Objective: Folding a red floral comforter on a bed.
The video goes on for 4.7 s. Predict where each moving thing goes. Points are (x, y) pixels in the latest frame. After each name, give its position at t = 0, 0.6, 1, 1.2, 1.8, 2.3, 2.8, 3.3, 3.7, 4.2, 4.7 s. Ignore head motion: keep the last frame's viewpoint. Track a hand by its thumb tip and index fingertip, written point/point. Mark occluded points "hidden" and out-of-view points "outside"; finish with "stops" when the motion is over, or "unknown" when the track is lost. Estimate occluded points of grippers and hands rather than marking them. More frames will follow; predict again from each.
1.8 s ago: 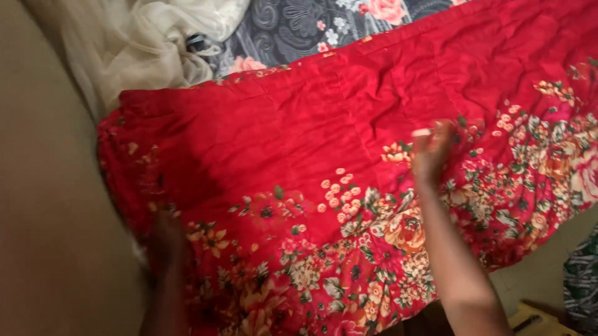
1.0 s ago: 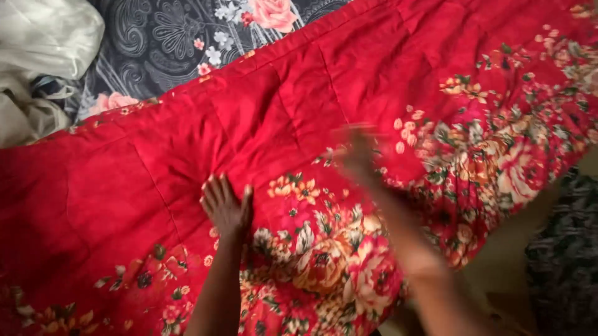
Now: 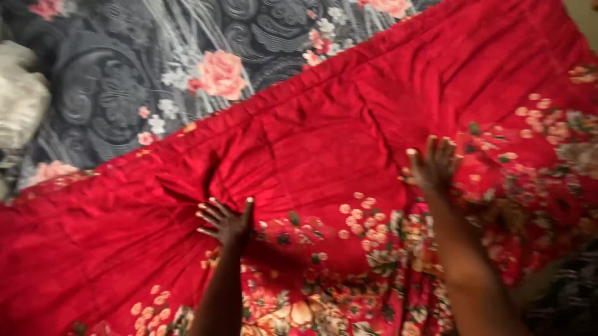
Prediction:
red floral comforter: (332, 210) (354, 183) (374, 172) (375, 168) (374, 169) (401, 163) (428, 135) (437, 121) (436, 125) (444, 133) (437, 138)
left hand: (255, 203)/(213, 203) (320, 148)/(287, 150) (334, 133)/(300, 135) (332, 134)/(300, 135) (331, 136)/(300, 135) (407, 131)/(364, 108) (401, 137)/(358, 112) (402, 138)/(358, 115) (398, 140)/(354, 118) (402, 139)/(356, 116) (480, 140)/(447, 122)
right hand: (410, 153)/(436, 136) (352, 142)/(361, 114) (424, 65)/(438, 46) (388, 82)/(395, 60) (481, 49)/(505, 33) (447, 56)/(461, 29) (434, 63)/(442, 31) (471, 11)/outside (502, 23)/(525, 1) (532, 45)/(550, 27) (512, 94)/(521, 72)

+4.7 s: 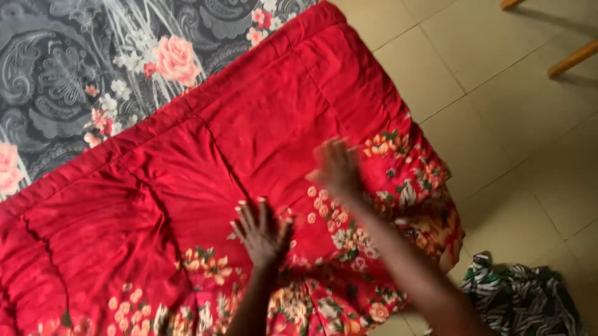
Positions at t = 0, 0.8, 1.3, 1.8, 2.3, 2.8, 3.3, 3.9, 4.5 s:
red floral comforter: (215, 229) (204, 250) (177, 265) (149, 304) (130, 318) outside outside outside outside
left hand: (286, 217)/(255, 196) (317, 271)/(301, 236) (261, 236)/(237, 213) outside (100, 335)/outside outside outside outside outside
right hand: (313, 170)/(319, 148) (378, 162)/(396, 145) (293, 208)/(306, 181) (318, 202)/(344, 183) (127, 324)/(131, 287) (133, 255)/(145, 227) outside outside outside

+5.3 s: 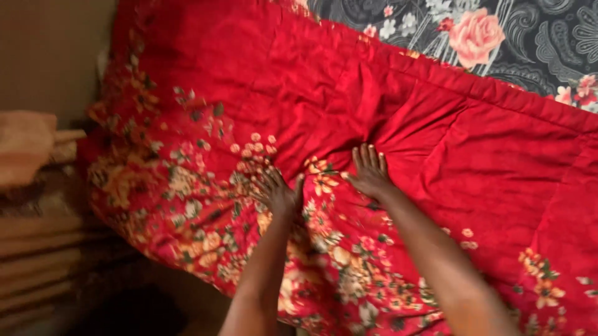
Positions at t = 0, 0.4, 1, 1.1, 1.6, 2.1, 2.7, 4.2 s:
red floral comforter: (374, 191) (346, 185) (319, 177) (320, 177) (304, 166) (287, 153) (266, 135) (244, 99)
left hand: (301, 174)/(270, 164) (312, 165)/(297, 139) (192, 141)/(161, 137) (193, 141)/(162, 138) (193, 140)/(163, 138) (175, 139)/(159, 139) (169, 122)/(136, 111) (169, 124)/(135, 114)
right hand: (344, 170)/(356, 144) (367, 119)/(392, 109) (323, 117)/(314, 121) (305, 117)/(304, 111) (253, 104)/(260, 102) (171, 127)/(167, 113) (181, 69)/(188, 43) outside

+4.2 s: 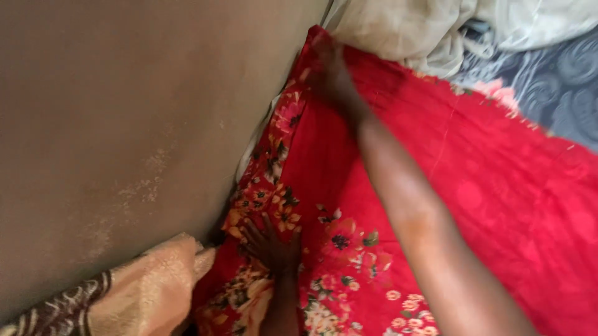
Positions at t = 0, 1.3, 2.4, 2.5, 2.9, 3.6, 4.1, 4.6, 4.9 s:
red floral comforter: (430, 224) (485, 275) outside outside outside outside outside outside outside
left hand: (300, 226)/(260, 213) (292, 234)/(253, 222) outside outside outside outside outside outside outside
right hand: (308, 73)/(318, 39) (412, 167)/(419, 141) outside outside outside outside outside outside outside

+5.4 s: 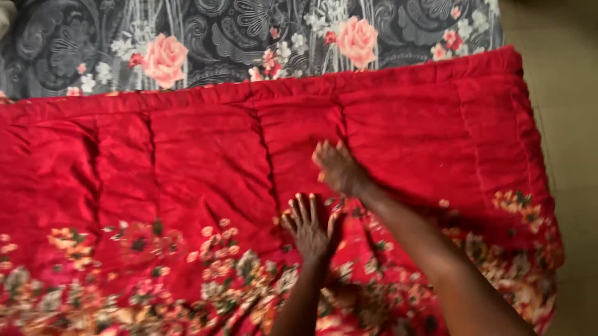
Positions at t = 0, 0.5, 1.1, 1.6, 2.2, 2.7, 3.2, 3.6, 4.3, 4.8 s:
red floral comforter: (257, 215) (293, 193) (344, 179) (365, 170) (358, 166) (357, 164) (349, 180) (320, 217) (275, 240) (281, 251)
left hand: (330, 208)/(306, 191) (338, 209)/(313, 190) (353, 197)/(329, 185) (458, 198)/(427, 172) (450, 198)/(421, 174) (446, 197)/(419, 173) (447, 197)/(416, 171) (466, 263)/(439, 221) (401, 310)/(366, 269) (398, 322)/(366, 281)
right hand: (320, 177)/(315, 151) (356, 168)/(353, 147) (420, 158)/(420, 133) (483, 74)/(488, 49) (522, 41)/(527, 40) (526, 61)/(546, 51) (502, 119)/(525, 103) (508, 199)/(528, 185) (459, 253)/(476, 231) (456, 274)/(472, 243)

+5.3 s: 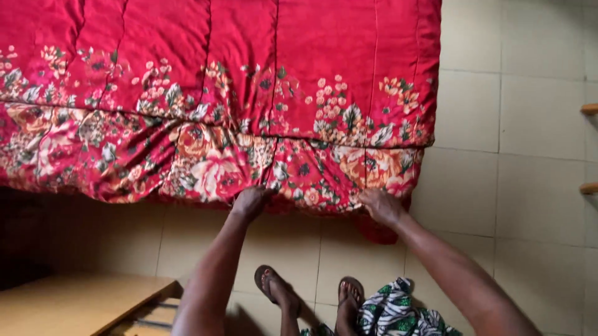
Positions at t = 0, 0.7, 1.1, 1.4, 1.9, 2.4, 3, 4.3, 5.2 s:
red floral comforter: (206, 93) (204, 103) (194, 101) (180, 102) (203, 102) (199, 102) (208, 105) (179, 91) (92, 89)
left hand: (266, 199)/(272, 192) (261, 197)/(262, 197) (265, 205)/(266, 202) (207, 181)/(201, 165) (140, 174)/(150, 187) (150, 189)/(149, 195) (137, 206)/(140, 202) (136, 202)/(138, 203) (40, 174)/(46, 183)
right hand: (366, 207)/(360, 198) (358, 203)/(358, 202) (357, 201)/(353, 200) (300, 170)/(300, 166) (229, 198)/(225, 170) (242, 201)/(242, 197) (209, 162)/(224, 174) (210, 128)/(216, 133) (64, 176)/(68, 164)

